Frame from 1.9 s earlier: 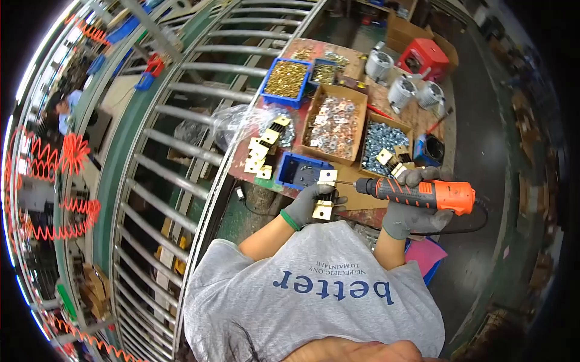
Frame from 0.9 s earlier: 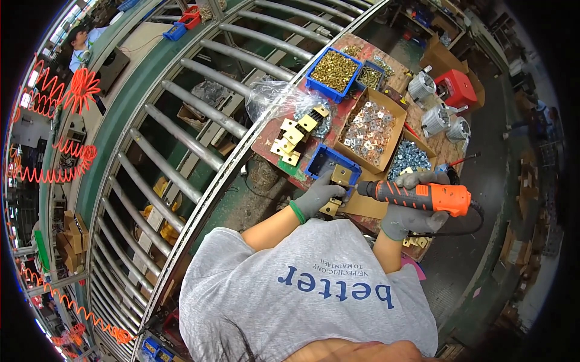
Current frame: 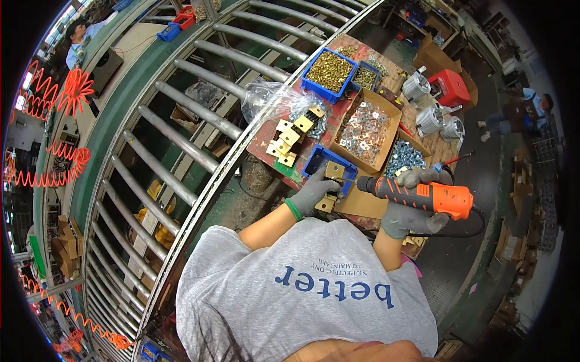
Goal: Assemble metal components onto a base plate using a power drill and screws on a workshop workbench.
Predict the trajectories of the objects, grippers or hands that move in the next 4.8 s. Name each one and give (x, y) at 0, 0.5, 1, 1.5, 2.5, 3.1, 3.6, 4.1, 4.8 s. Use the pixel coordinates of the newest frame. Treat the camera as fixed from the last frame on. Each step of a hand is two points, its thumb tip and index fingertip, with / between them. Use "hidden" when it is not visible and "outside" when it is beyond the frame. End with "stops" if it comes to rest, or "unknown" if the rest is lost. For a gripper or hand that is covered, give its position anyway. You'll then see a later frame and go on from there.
orange and black power drill: (419, 195) (411, 197) (412, 184) (408, 181) (410, 183) (416, 186) (439, 227) (454, 283) (456, 298)
brass component with black fins: (330, 187) (331, 186) (326, 180) (323, 174) (324, 168) (324, 171) (315, 115) (305, 115) (305, 115)
left hand: (338, 185)/(343, 176) (341, 184)/(343, 173) (332, 179)/(330, 170) (329, 170)/(328, 163) (330, 162)/(329, 156) (329, 166)/(331, 158) (314, 118)/(314, 105) (365, 146)/(368, 132) (399, 183)/(409, 176)
right hand: (445, 222)/(433, 175) (423, 234)/(415, 177) (431, 207)/(420, 164) (430, 203)/(419, 161) (433, 209)/(423, 161) (436, 210)/(424, 168) (450, 258)/(458, 216) (452, 320)/(475, 288) (453, 329)/(478, 302)

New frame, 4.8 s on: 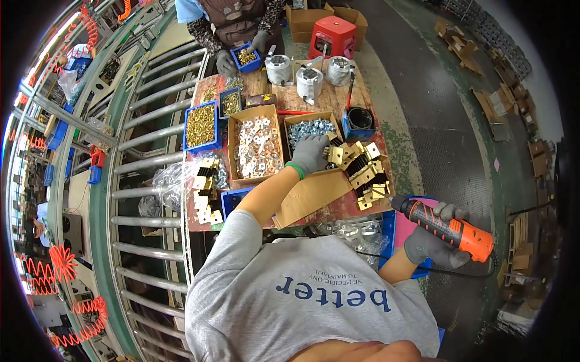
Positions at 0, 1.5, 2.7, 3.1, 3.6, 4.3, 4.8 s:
orange and black power drill: (444, 229) (271, 181) (282, 183) (273, 188) (275, 179) (296, 178) (367, 198)
brass component with black fins: (333, 154) (255, 212) (248, 209) (248, 208) (241, 208) (226, 197) (220, 158)
left hand: (323, 158)/(326, 145) (264, 212)/(257, 198) (248, 200)/(253, 195) (250, 199)/(252, 193) (242, 198)/(241, 193) (229, 188)/(226, 180) (224, 157)/(219, 154)
right hand: (466, 262)/(477, 212) (303, 186)/(269, 157) (316, 184)/(283, 146) (307, 192)/(273, 153) (304, 183)/(276, 149) (329, 189)/(303, 149) (404, 228)/(392, 171)

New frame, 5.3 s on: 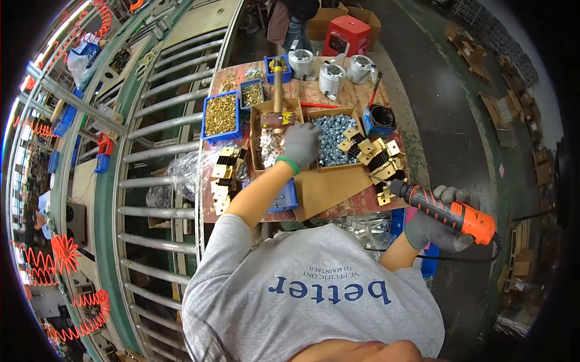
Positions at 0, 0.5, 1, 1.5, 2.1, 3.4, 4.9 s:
orange and black power drill: (446, 212) (463, 219) (453, 198) (374, 165) (325, 171) (309, 163) (297, 162)
brass component with black fins: (357, 140) (366, 141) (353, 143) (283, 205) (265, 215) (256, 210) (246, 210)
left hand: (317, 143)/(319, 133) (350, 142)/(361, 135) (340, 151)/(343, 135) (294, 199)/(294, 194) (278, 208)/(281, 201) (267, 202)/(271, 200) (250, 198)/(261, 199)
right hand: (469, 247)/(478, 196) (481, 250)/(488, 207) (478, 225)/(480, 182) (418, 173)/(391, 127) (369, 168)/(332, 139) (343, 162)/(313, 137) (322, 160)/(302, 132)

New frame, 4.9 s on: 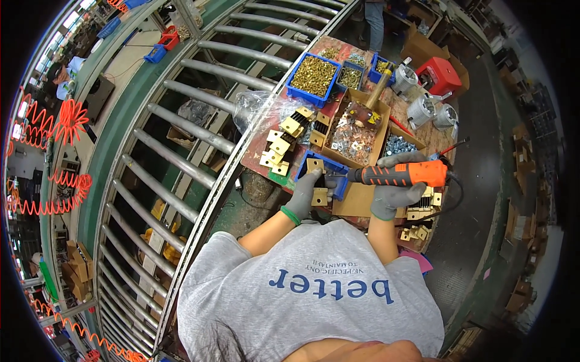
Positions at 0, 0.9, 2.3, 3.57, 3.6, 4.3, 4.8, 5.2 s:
orange and black power drill: (399, 176) (456, 245) (468, 234) (413, 184) (413, 183) (408, 176) (412, 184) (409, 183)
brass component with black fins: (317, 181) (310, 120) hidden hidden hidden hidden hidden hidden
brass component with black fins: (409, 180) (409, 180) (377, 194) (334, 189) (333, 189) (326, 181) stops
left hand: (319, 169)/(327, 174) (323, 128)/(319, 113) (385, 193)/(384, 189) (340, 191)/(336, 178) (340, 190)/(335, 177) (333, 178)/(334, 171) (328, 169)/(334, 166) (328, 168)/(334, 166)
right hand: (421, 189)/(413, 154) (467, 278)/(482, 242) (482, 263)/(492, 228) (439, 204)/(424, 162) (439, 203)/(424, 161) (436, 194)/(419, 158) (445, 201)/(430, 164) (441, 203)/(427, 161)

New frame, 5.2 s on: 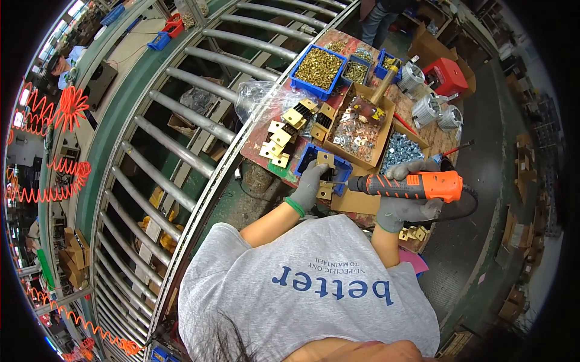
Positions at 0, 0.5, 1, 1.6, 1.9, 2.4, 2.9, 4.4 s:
orange and black power drill: (408, 186) (409, 181) (404, 171) (435, 207) (453, 248) (460, 290) (457, 306) (427, 192)
brass component with black fins: (324, 176) (324, 174) (316, 170) (316, 136) (317, 109) (313, 115) stops
brass component with black fins: hidden hidden hidden hidden (425, 198) (425, 198) (421, 204) (340, 190)
left hand: (325, 165)/(331, 163) (326, 164)/(329, 161) (316, 161)/(319, 157) (323, 131)/(319, 123) (315, 110)/(313, 101) (394, 175)/(405, 169) (420, 198)/(425, 199) (344, 189)/(344, 178)
right hand: (440, 209)/(428, 164) (440, 204)/(424, 156) (431, 191)/(420, 151) (457, 237)/(454, 191) (463, 285)/(482, 245) (460, 323)/(478, 295) (453, 338)/(473, 315) (458, 214)/(444, 173)

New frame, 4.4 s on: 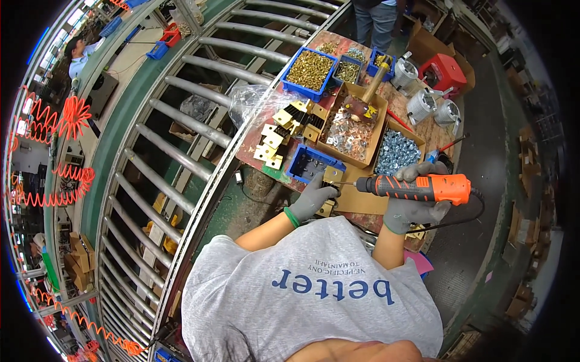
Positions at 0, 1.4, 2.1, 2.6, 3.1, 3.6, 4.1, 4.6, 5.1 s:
orange and black power drill: (415, 187) (399, 179) (392, 174) (396, 170) (392, 167) (424, 202) (443, 233) (463, 287) (459, 304)
brass component with black fins: (330, 190) (314, 177) (317, 175) (309, 169) (313, 173) (293, 109) stops
left hand: (334, 189)/(335, 178) (314, 168)/(321, 166) (317, 166)/(320, 163) (309, 163)/(311, 158) (311, 166)/(317, 164) (295, 106)/(286, 91) (297, 108)/(276, 93) (391, 179)/(399, 164) (415, 194)/(421, 198)
right hand: (449, 208)/(433, 166) (437, 199)/(420, 157) (418, 197)/(399, 151) (432, 190)/(412, 147) (420, 186)/(406, 147) (446, 230)/(442, 186) (459, 266)/(472, 225) (459, 325)/(481, 290) (453, 336)/(477, 311)

